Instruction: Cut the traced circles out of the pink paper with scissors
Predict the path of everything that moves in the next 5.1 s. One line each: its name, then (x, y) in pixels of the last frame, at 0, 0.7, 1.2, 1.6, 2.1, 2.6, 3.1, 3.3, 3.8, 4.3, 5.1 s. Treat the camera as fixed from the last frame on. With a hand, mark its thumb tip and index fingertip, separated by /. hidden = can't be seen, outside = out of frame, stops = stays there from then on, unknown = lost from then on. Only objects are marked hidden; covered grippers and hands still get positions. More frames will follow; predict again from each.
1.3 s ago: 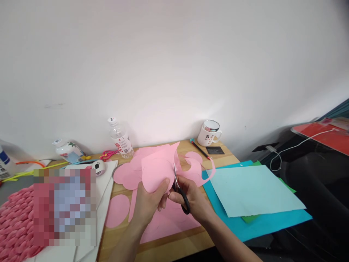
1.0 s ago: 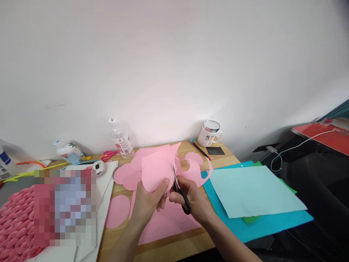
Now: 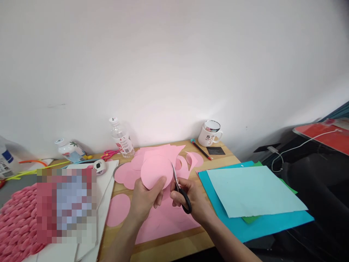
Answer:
pink paper sheet with traced circles: (174, 156) (178, 159) stops
left hand: (166, 178)/(159, 199) (171, 181)/(165, 199) (168, 179)/(163, 198) (168, 179)/(160, 199) (166, 177)/(159, 199) (166, 174)/(157, 195) (170, 179)/(163, 194) (171, 179)/(164, 191) (170, 179)/(161, 192) (168, 177)/(161, 197) (168, 178)/(163, 191)

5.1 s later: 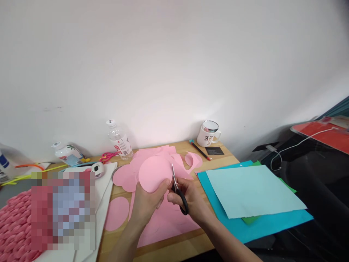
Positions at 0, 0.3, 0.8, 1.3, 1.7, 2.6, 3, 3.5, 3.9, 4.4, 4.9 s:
left hand: (167, 180)/(162, 193) (167, 181)/(160, 195) (166, 181)/(158, 196) (165, 179)/(160, 201) (169, 181)/(163, 198) (168, 182)/(161, 201) (167, 181)/(160, 200) (167, 181)/(158, 201) (168, 179)/(164, 197) (169, 182)/(164, 198) (167, 182)/(161, 200)

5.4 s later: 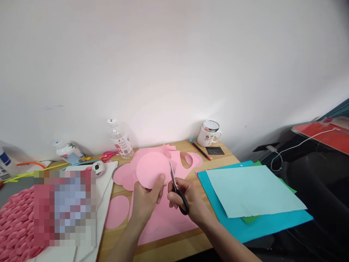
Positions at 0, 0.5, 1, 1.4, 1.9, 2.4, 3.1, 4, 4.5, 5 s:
black-handled scissors: (176, 188) (177, 189) (177, 188) (176, 186) (176, 187) (176, 187) (175, 186) (184, 174) (181, 163) (221, 144)
pink paper circle: (153, 170) (156, 174) (155, 172) (153, 169) (153, 171) (153, 171) (151, 171) (131, 174) (131, 174) hidden
pink paper sheet with traced circles: (174, 158) (174, 159) (174, 158) (173, 157) (173, 157) (173, 158) (171, 158) (171, 158) (161, 161) (179, 166)
left hand: (164, 177)/(157, 199) (168, 180)/(161, 195) (166, 179)/(159, 192) (163, 176)/(155, 196) (165, 177)/(156, 192) (164, 177)/(156, 190) (161, 176)/(151, 198) (142, 174)/(138, 173) (142, 174)/(140, 175) (145, 177)/(161, 175)
right hand: (164, 196)/(172, 199) (164, 199)/(171, 192) (164, 197)/(172, 193) (162, 194)/(173, 195) (163, 195)/(170, 193) (163, 194)/(172, 195) (166, 192)/(172, 195) (184, 176)/(181, 170) (179, 163)/(179, 161) (205, 146)/(212, 144)

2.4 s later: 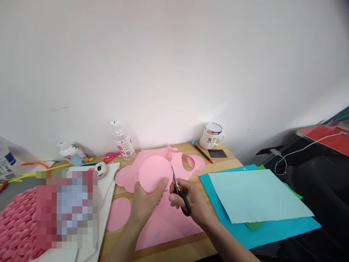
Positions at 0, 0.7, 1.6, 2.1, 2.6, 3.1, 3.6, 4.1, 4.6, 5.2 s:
black-handled scissors: (178, 190) (178, 189) (186, 176) (183, 165) (225, 146) (191, 197) (178, 198) (177, 198) (178, 197) (179, 195)
pink paper circle: (155, 173) (154, 173) (133, 175) (134, 176) hidden hidden hidden hidden hidden hidden
pink paper sheet with traced circles: (176, 160) (174, 160) (174, 160) (164, 163) (183, 169) (148, 164) (149, 176) (150, 176) stops
left hand: (167, 180)/(159, 193) (164, 178)/(154, 201) (144, 176)/(140, 175) (144, 176)/(142, 176) (148, 179)/(163, 177) (154, 162)/(154, 160) (158, 175)/(155, 169) (161, 178)/(155, 174) stops
right hand: (165, 196)/(174, 198) (168, 194)/(175, 198) (186, 178)/(183, 173) (182, 165)/(181, 163) (209, 149)/(216, 147) (181, 202)/(184, 198) (165, 208)/(171, 202) (163, 207)/(173, 205) (163, 208)/(172, 195) (164, 203)/(176, 197)

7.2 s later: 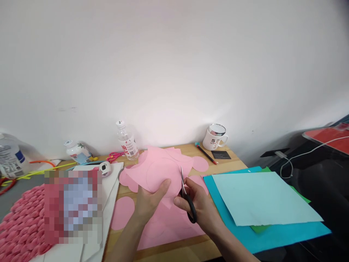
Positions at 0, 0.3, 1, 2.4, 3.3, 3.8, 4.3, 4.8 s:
left hand: (168, 179)/(160, 167) (168, 178)/(162, 167) (167, 180)/(162, 171) (168, 180)/(165, 167) (167, 182)/(165, 169) (168, 181)/(165, 171) stops

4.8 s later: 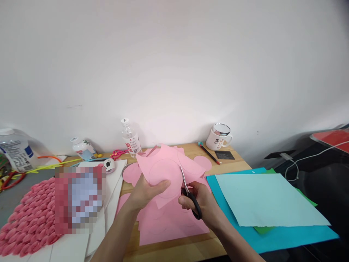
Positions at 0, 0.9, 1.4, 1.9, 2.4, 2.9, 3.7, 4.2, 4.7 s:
black-handled scissors: (188, 192) (176, 192) (178, 190) (182, 193) (185, 196) (186, 195) (186, 193) (183, 192) (181, 190)
pink paper sheet with traced circles: (167, 171) (165, 166) (169, 164) (170, 165) (171, 167) (171, 167) (171, 166) (169, 164) (168, 164)
left hand: (170, 180)/(167, 170) (163, 170)/(166, 176) (166, 174)/(166, 174) (170, 177)/(166, 176) (174, 180)/(176, 189) (174, 178)/(171, 176) (175, 176)/(173, 193) (170, 175)/(168, 188) (170, 176)/(167, 175)
right hand: (174, 200)/(180, 192) (164, 196)/(167, 193) (166, 192)/(171, 194) (171, 200)/(175, 197) (174, 204)/(180, 198) (176, 200)/(179, 199) (173, 198)/(179, 199) (170, 198)/(176, 202) (168, 195)/(176, 194)

